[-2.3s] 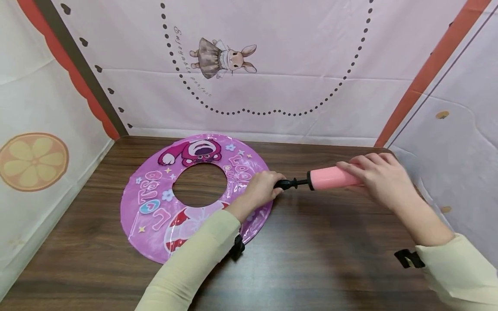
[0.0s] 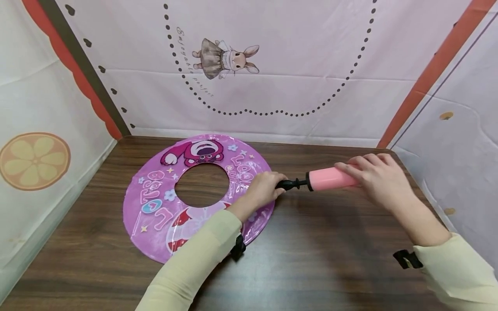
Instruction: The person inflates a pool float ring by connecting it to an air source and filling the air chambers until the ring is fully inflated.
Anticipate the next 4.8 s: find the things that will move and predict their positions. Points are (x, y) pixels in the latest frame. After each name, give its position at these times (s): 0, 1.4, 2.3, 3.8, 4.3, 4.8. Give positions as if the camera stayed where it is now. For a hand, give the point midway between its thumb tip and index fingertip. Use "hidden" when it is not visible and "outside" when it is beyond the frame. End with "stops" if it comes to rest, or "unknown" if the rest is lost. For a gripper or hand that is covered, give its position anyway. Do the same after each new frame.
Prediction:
pink hand air pump: (325, 179) (358, 176) (322, 182) (356, 177) (324, 180) (328, 181)
right hand: (342, 176) (376, 174) (339, 180) (379, 176) (339, 177) (346, 179)

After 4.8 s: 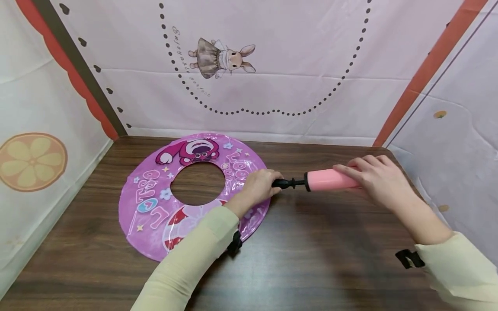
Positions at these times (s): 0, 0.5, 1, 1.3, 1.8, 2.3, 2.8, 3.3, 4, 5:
pink hand air pump: (324, 180) (349, 174) (315, 181) (342, 178) (319, 177) (318, 179) (347, 172) (310, 177) (344, 178) (360, 171)
right hand: (342, 177) (376, 172) (330, 177) (359, 176) (337, 172) (331, 178) (371, 170) (321, 178) (367, 177) unknown

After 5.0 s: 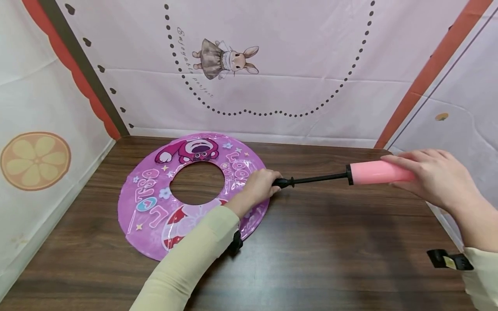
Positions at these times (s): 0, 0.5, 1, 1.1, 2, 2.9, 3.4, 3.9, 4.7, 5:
pink hand air pump: (362, 173) (310, 177) (350, 175) (362, 174) (327, 179) (312, 178) (364, 176) (313, 180) (354, 176) (315, 177)

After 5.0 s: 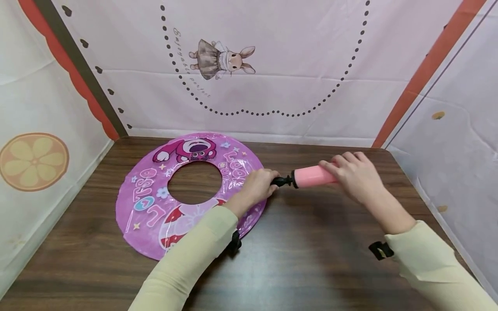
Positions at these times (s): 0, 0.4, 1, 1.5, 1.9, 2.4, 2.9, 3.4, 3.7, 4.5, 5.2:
pink hand air pump: (311, 176) (315, 181) (327, 179) (312, 180) (357, 173) (307, 180) (336, 177) (311, 174) (305, 177) (320, 177) (319, 176)
right hand: (326, 172) (329, 179) (345, 179) (322, 179) unknown

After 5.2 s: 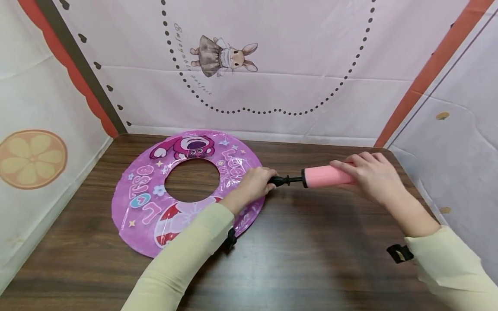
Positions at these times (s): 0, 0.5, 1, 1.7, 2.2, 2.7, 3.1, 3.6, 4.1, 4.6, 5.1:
pink hand air pump: (321, 176) (322, 176) (309, 177) (335, 176) (310, 179) (359, 174) (314, 180) (324, 183) (332, 180) (308, 179) (356, 174)
right hand: (336, 176) (340, 173) (321, 178) (356, 175) (321, 179) (380, 175) (326, 178) (337, 183) (352, 178) (320, 179) (376, 176)

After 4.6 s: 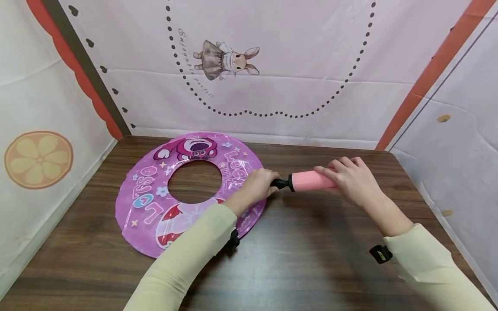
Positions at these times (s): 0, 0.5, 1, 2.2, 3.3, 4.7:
pink hand air pump: (309, 181) (356, 175) (313, 181) (311, 176) (334, 178) (314, 178)
right hand: (320, 180) (376, 178) (324, 180) (322, 174) (357, 174) (325, 177)

